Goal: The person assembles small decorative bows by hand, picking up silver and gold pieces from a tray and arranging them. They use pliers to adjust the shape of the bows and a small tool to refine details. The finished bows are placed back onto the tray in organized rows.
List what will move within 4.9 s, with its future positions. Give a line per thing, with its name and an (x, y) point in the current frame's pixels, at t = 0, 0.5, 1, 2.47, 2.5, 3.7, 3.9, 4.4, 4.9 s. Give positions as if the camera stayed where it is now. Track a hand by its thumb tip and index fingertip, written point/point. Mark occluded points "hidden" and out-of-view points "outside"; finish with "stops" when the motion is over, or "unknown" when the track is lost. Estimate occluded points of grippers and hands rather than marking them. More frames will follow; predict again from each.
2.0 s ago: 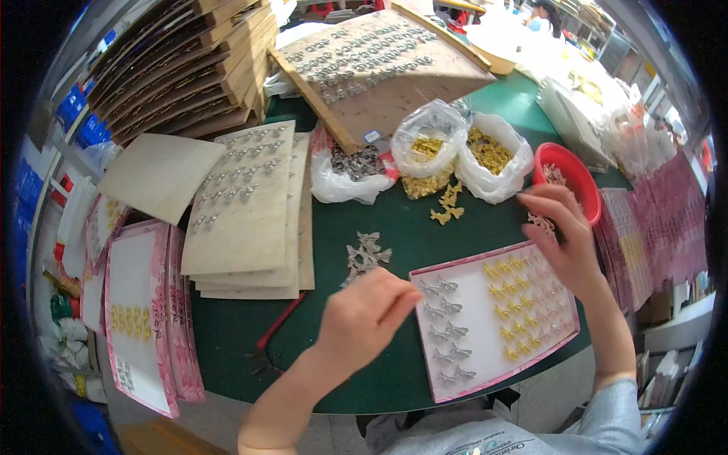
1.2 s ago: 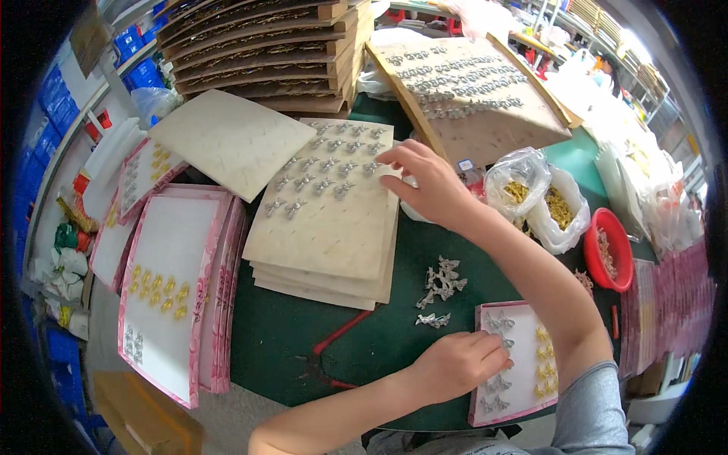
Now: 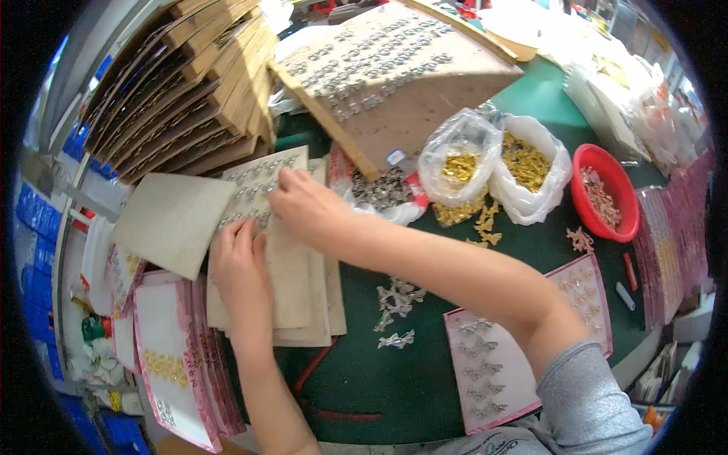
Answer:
left hand: (257, 241)/(251, 223) (255, 242)/(246, 232) (251, 235)/(243, 225) (513, 317)/(515, 310) (512, 314)/(516, 309) (505, 325)/(510, 309) (506, 324)/(509, 309) (504, 320)/(506, 307) (503, 318)/(505, 305)
right hand: (291, 214)/(280, 200) (275, 205)/(277, 192) (275, 223)/(270, 207) (539, 326)/(541, 307) (540, 326)/(542, 307) (540, 316)/(535, 308) (538, 317)/(535, 309) (541, 308)/(533, 305) (541, 307)/(531, 302)

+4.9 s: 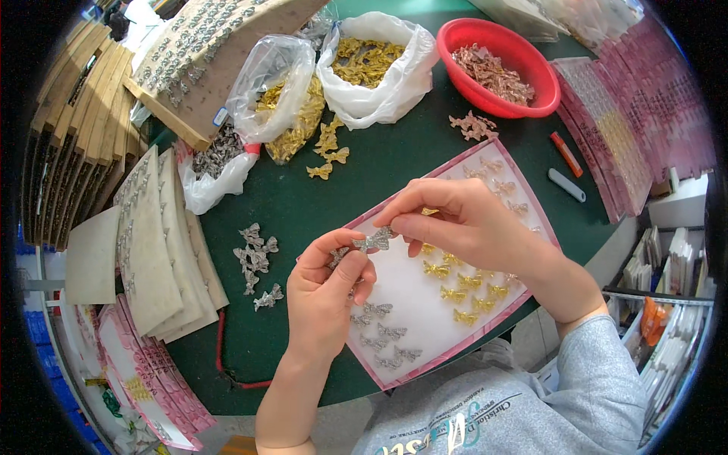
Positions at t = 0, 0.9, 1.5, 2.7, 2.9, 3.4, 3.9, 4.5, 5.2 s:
silver bow: (373, 241) (370, 238) (369, 238) (358, 242) (359, 244) hidden hidden hidden hidden
silver bow: hidden hidden hidden (266, 265) (281, 269) (340, 258) (394, 221) (369, 246) (373, 242)
silver bow: hidden hidden hidden (278, 304) (291, 300) (348, 298) hidden hidden hidden
silver bow: hidden hidden hidden (278, 316) (288, 312) (345, 314) hidden hidden hidden
left hand: (358, 252)/(360, 234) (356, 251)/(358, 234) (357, 249)/(358, 235) (251, 270)/(266, 251) (264, 270)/(281, 249) (337, 272)/(342, 228) (365, 257)/(364, 220) (354, 255)/(354, 236) (355, 260)/(359, 233)
right hand: (402, 227)/(387, 223) (403, 220)/(387, 216) (405, 223)/(385, 207) (396, 250)/(381, 241) (399, 256)/(382, 245) (373, 274)/(359, 246) (403, 213)/(387, 216) (391, 245)/(381, 239) (396, 237)/(386, 231)

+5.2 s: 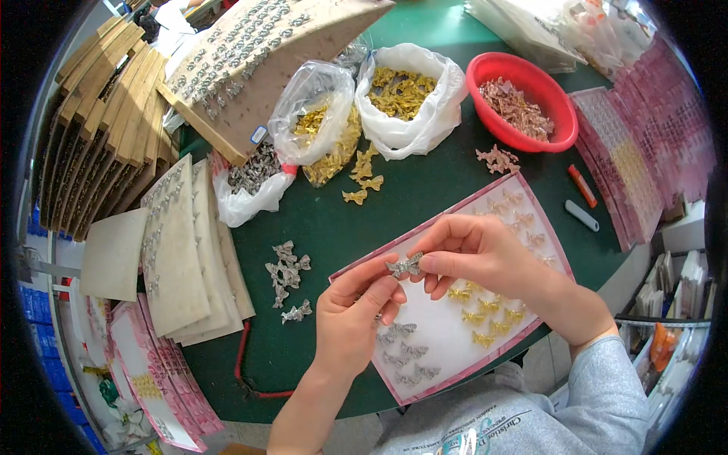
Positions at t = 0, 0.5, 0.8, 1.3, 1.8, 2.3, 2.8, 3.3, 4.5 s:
red-handled pliers: (249, 377) (249, 377) (249, 377) (249, 377) (249, 377) (261, 382) (338, 363) (349, 372) (356, 369)
silver bow: (405, 265) (405, 265) (411, 288) (348, 353) (297, 441) (270, 433) (267, 401) (295, 373) (302, 368)
left hand: (387, 281)/(392, 256) (384, 278)/(393, 259) (393, 288)/(399, 284) (351, 358)/(355, 352) (301, 445)/(295, 437) (278, 436)/(264, 432) (273, 402)/(259, 395) (302, 376)/(286, 371) (306, 369)/(294, 366)
right hand: (428, 261)/(418, 256) (427, 260)/(415, 255) (434, 280)/(419, 275) (403, 348)/(389, 325) (290, 392)/(253, 369) (283, 384)/(247, 362) (364, 388)/(339, 349) (392, 376)/(355, 344) (395, 363)/(369, 337)

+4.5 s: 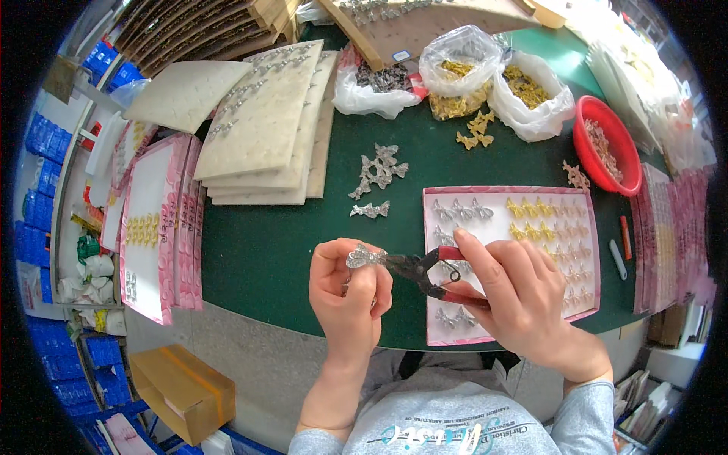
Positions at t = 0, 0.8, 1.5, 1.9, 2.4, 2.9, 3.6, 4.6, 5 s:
red-handled pliers: (432, 271) (434, 270) (348, 259) (318, 256) stops
silver bow: (365, 257) (370, 260) (275, 276) (307, 280) (518, 223) (528, 209) (524, 213) stops
left hand: (368, 260)/(358, 251) (372, 263)/(360, 252) (280, 282)/(273, 274) (306, 283)/(309, 270) (493, 219)/(504, 214) (510, 218)/(515, 197) (506, 219)/(513, 199) stops
right hand: (465, 283)/(470, 235) (485, 273)/(473, 232) (373, 282)/(367, 235) (337, 256)/(326, 227) (541, 215)/(531, 219) (553, 203)/(543, 206) (550, 207)/(539, 209) (552, 206)/(533, 207) (551, 207)/(533, 206)

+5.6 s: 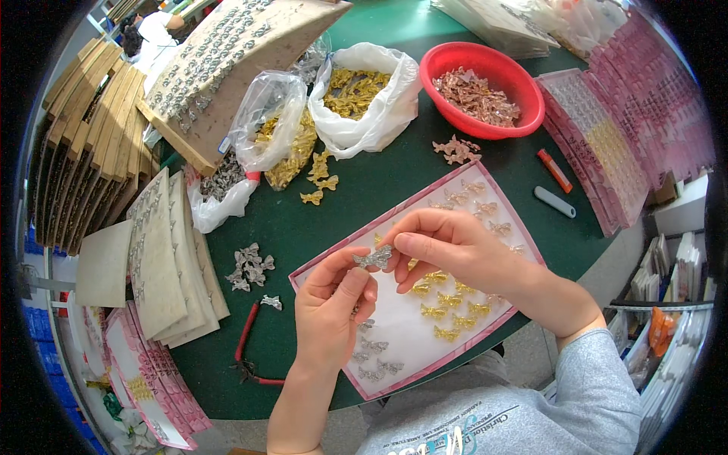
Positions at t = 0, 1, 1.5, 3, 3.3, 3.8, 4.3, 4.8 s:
silver bow: hidden hidden (260, 279) (358, 253) (353, 262) stops
left hand: (361, 270)/(365, 249) (357, 278)/(363, 254) (256, 289)/(256, 250) (347, 273)/(346, 240) (343, 274)/(345, 249) (338, 273)/(343, 249) stops
right hand: (404, 239)/(384, 245) (396, 270)/(387, 262) (393, 257)/(384, 248) (375, 248)/(376, 245) (373, 258)/(373, 254) (374, 255)/(362, 251) (374, 254)/(363, 252) (376, 225)/(359, 252)

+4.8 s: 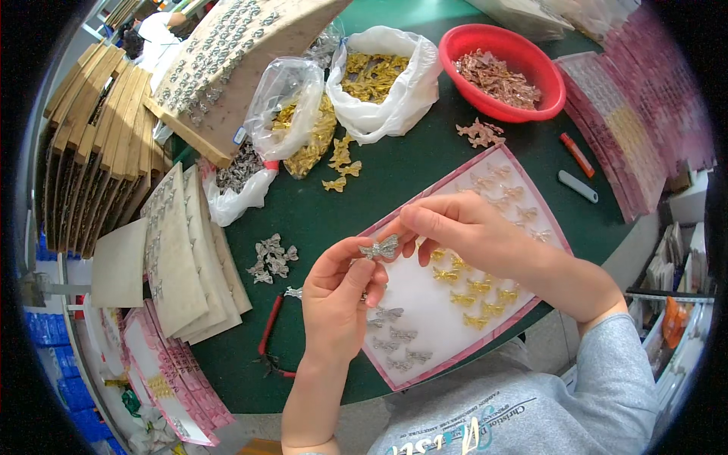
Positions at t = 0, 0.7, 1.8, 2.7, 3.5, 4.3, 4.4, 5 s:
silver bow: (380, 248) (378, 247) (392, 275) stops
silver bow: hidden hidden (268, 255) (325, 264) (365, 250) (364, 257) stops
left hand: (364, 260)/(367, 238) (364, 259)/(367, 239) (261, 264)/(256, 226) (319, 274)/(319, 221) (363, 275)/(349, 235) (356, 269)/(352, 247) (354, 268)/(353, 248) (349, 267)/(348, 247)
right hand: (407, 212)/(388, 240) (410, 213)/(386, 240) (427, 281)/(408, 275) (437, 290)/(409, 282) (385, 248)/(378, 243) (383, 254)/(374, 249) (381, 248)/(371, 249) (383, 237)/(367, 243)

